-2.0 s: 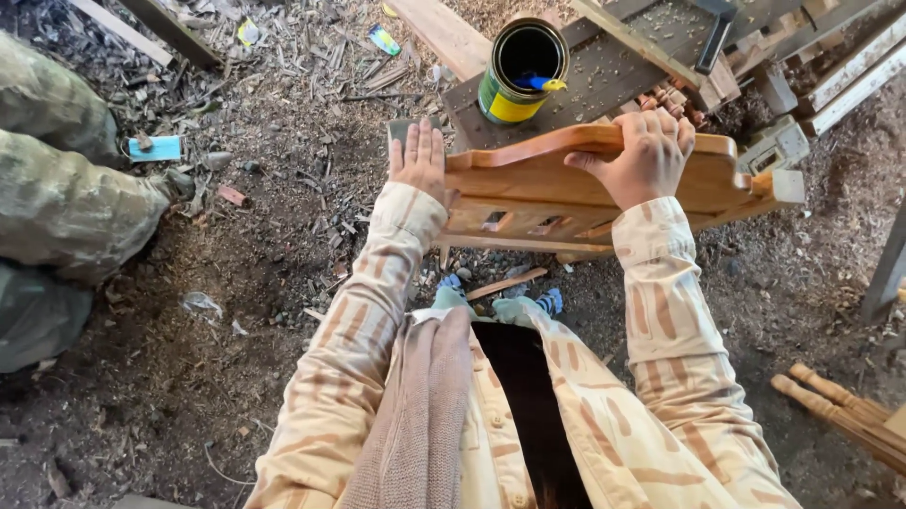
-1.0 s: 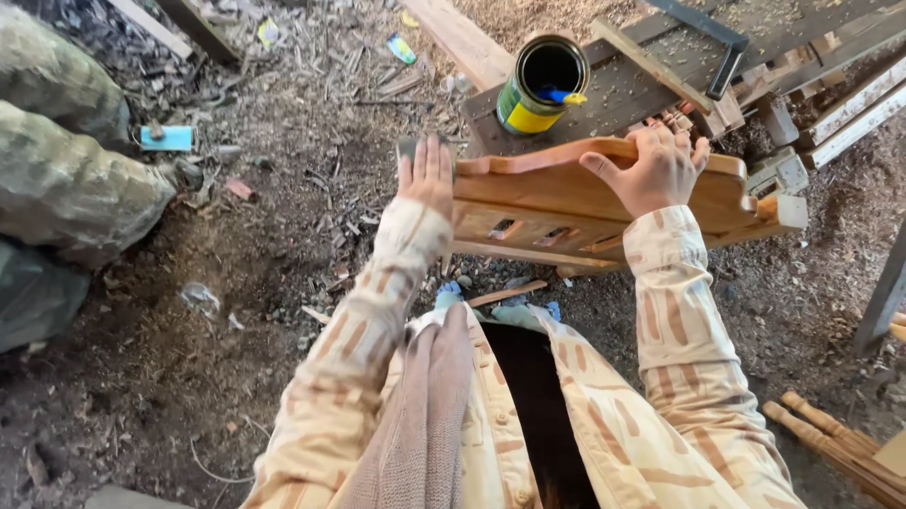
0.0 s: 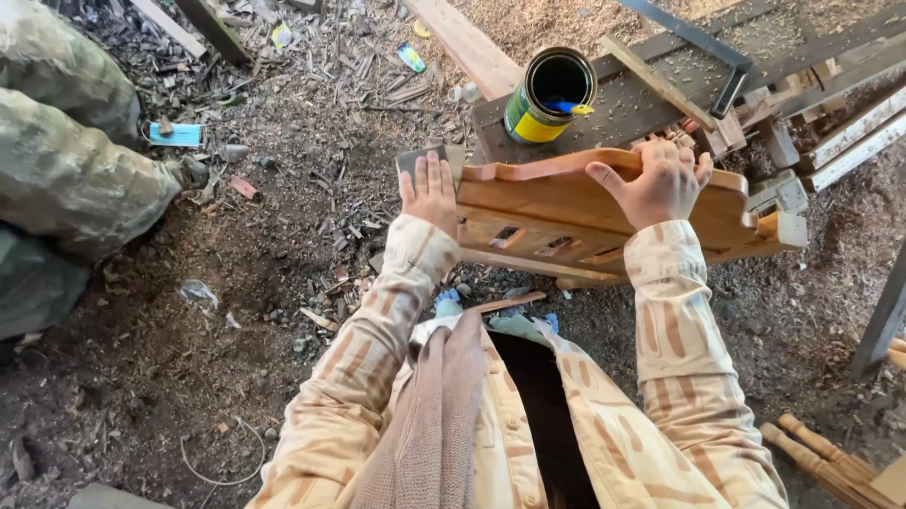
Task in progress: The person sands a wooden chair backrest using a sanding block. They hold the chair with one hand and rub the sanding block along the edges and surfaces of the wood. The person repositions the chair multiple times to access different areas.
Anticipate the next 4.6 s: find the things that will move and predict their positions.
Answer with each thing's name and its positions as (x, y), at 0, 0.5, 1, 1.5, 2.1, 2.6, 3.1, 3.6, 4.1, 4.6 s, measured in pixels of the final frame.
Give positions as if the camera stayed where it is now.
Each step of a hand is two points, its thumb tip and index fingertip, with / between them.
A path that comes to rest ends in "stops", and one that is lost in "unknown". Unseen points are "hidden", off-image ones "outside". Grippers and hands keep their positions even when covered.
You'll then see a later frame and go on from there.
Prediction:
flat grey sanding block: (423, 167) (438, 140) (437, 139) (443, 163) (437, 140) (420, 160) (428, 154) (440, 143) (432, 136) (427, 151)
left hand: (449, 193)/(446, 154) (467, 203)/(463, 141) (464, 208)/(460, 141) (456, 227)/(464, 162) (452, 201)/(455, 139) (446, 222)/(438, 156) (450, 209)/(448, 144) (465, 209)/(465, 148) (455, 198)/(453, 130) (454, 214)/(448, 151)

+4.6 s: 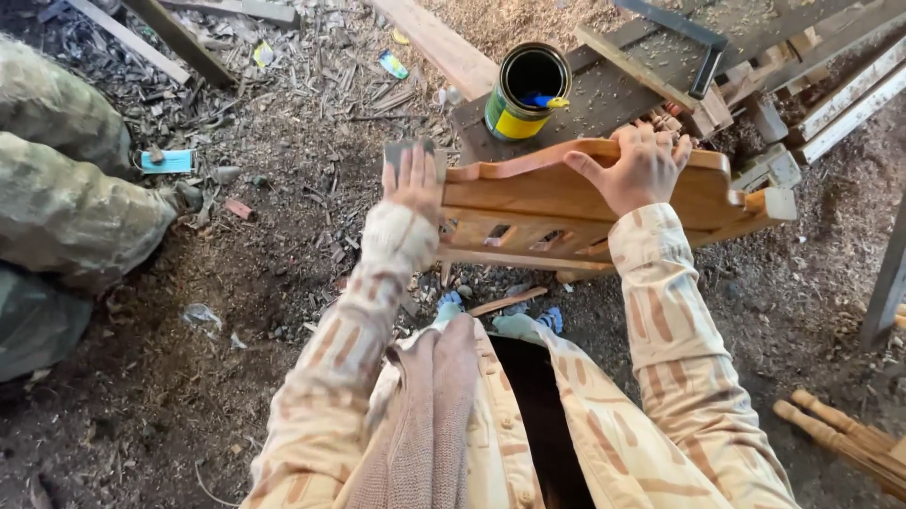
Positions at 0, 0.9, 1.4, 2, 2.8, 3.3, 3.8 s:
varnished wooden chair backrest: (592, 206) (585, 209) (596, 210) (598, 213) (616, 207) (584, 217) (599, 219)
flat grey sanding block: (411, 158) (509, 241) (586, 261) (699, 319) (785, 366) (818, 435) (817, 332)
left hand: (443, 218)/(431, 157) (497, 248)/(506, 232) (440, 177)/(436, 146) (439, 176)/(417, 154) (706, 231)/(712, 216) (727, 224)/(769, 201) (729, 231)/(749, 205)
right hand: (567, 161)/(614, 147) (497, 252)/(506, 222) (589, 272)/(604, 276) (699, 324)/(705, 333) (795, 368)/(800, 370) (824, 428)/(825, 436) (817, 335)/(828, 327)

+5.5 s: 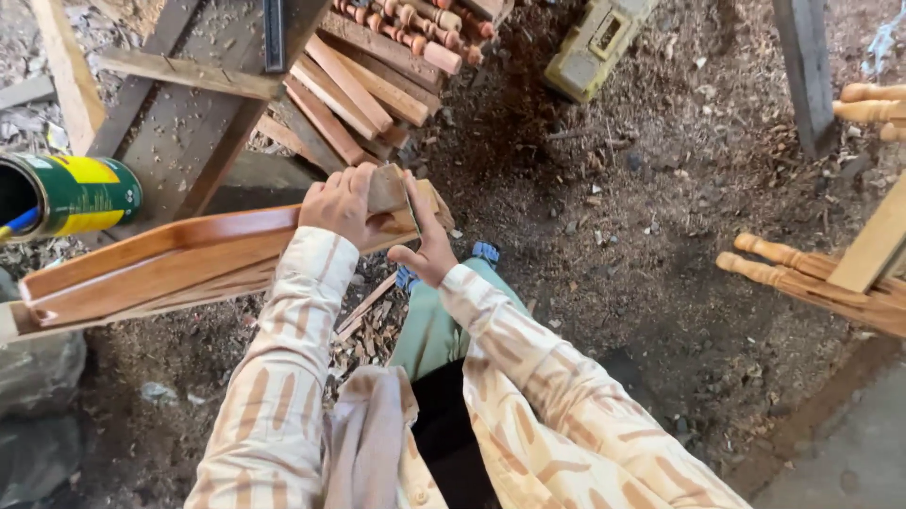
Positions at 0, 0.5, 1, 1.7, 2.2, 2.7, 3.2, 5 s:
flat grey sanding block: (413, 209) (422, 217) (426, 205) (412, 189) (419, 200) (424, 210) (432, 208) (440, 217)
left hand: (387, 225)/(368, 165) (398, 220)/(367, 165) (406, 217)/(371, 164) stops
right hand: (392, 251)/(407, 180) (415, 216)/(413, 184) (424, 213)/(421, 185) (412, 199)/(407, 164) (395, 221)/(413, 170) (422, 218)/(423, 191) (434, 220)/(428, 188) (436, 205)/(449, 197)

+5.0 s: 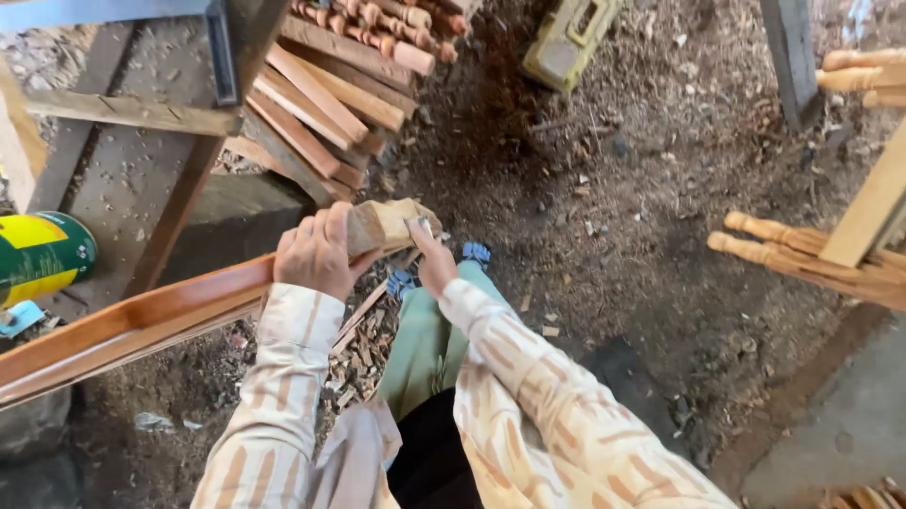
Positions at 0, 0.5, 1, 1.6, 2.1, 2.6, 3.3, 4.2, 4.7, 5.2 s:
varnished wooden chair backrest: (184, 311) (180, 308) (182, 308) (180, 311) (175, 308) (169, 325) (169, 329) (169, 314) (180, 312) (180, 307)
flat grey sanding block: (420, 230) (431, 207) (425, 237) (410, 242) (389, 242) (387, 253) (380, 259) (386, 223) (399, 227) (410, 220)
left hand: (381, 245)/(341, 196) (382, 243)/(341, 197) (386, 242)/(344, 197) (383, 251)/(342, 200) (350, 254)/(344, 203) (354, 261)/(354, 205) (367, 226)/(365, 190) (358, 203)/(359, 198) (369, 204)/(354, 203) (365, 201)/(351, 206)
right hand: (415, 219)/(429, 207) (426, 235)/(413, 202) (415, 240)/(413, 226) (406, 256)/(413, 222) (385, 269)/(397, 232) (364, 271)/(400, 239) (370, 253)/(398, 226) (369, 285)/(389, 215) (375, 257)/(402, 205) (410, 246)/(402, 203)

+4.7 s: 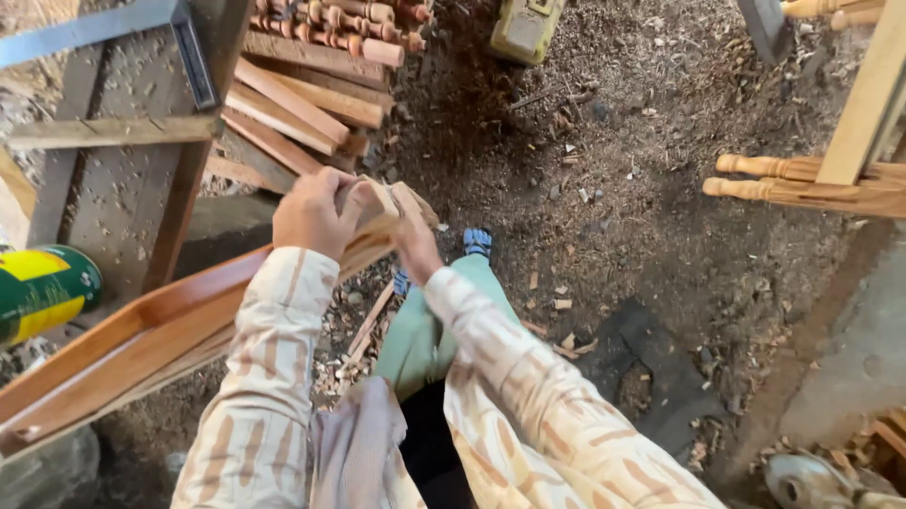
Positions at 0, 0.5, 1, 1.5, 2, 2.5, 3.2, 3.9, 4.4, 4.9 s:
varnished wooden chair backrest: (191, 318) (190, 312) (187, 309) (186, 309) (184, 306) (190, 308) (189, 307) (181, 299) (181, 296) (180, 310)
flat grey sanding block: (396, 205) (406, 206) (404, 186) (421, 205) (424, 204) (418, 184) (406, 217) (404, 206) (395, 192) (397, 190)
right hand: (377, 237)/(396, 184) (411, 232)/(396, 188) (424, 208)/(399, 179) (436, 229)/(410, 196) (440, 228)/(413, 197) (435, 214)/(406, 184) (408, 225)/(395, 196) (407, 215)/(390, 180) (414, 183)/(385, 169) (418, 194)/(384, 176)

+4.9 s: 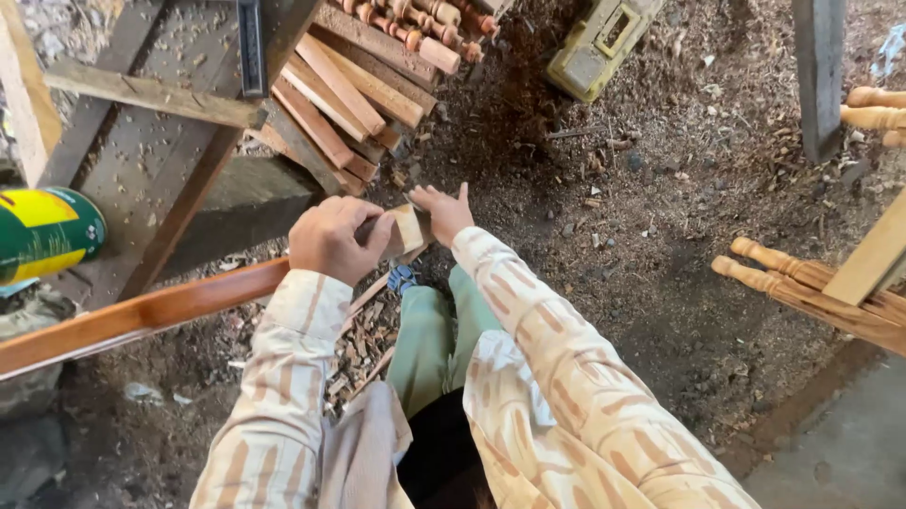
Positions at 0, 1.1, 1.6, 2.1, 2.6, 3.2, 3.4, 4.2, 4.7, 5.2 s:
varnished wooden chair backrest: (181, 305) (186, 296) (190, 296) (189, 301) (179, 306) (177, 303) (180, 301) (169, 290) (175, 306) (191, 310)
flat grey sanding block: (419, 202) (444, 207) (426, 221) (421, 208) (409, 212) (425, 214) (416, 203) (413, 192) (433, 191) (423, 243)
left hand: (391, 210)/(379, 210) (392, 211)/(383, 211) (391, 211)/(381, 210) (385, 206)/(379, 206) (336, 184)/(333, 152) (340, 186)/(339, 154) (338, 188)/(338, 155) (338, 188)/(335, 157) (339, 191)/(337, 162) (376, 194)/(368, 191)
right hand: (438, 212)/(410, 186) (460, 226)/(430, 191) (438, 230)/(410, 201) (442, 212)/(397, 199) (419, 221)/(376, 197) (431, 232)/(392, 198) (426, 206)/(388, 190) (433, 197)/(398, 195) (451, 195)/(419, 183) (399, 257)/(428, 210)

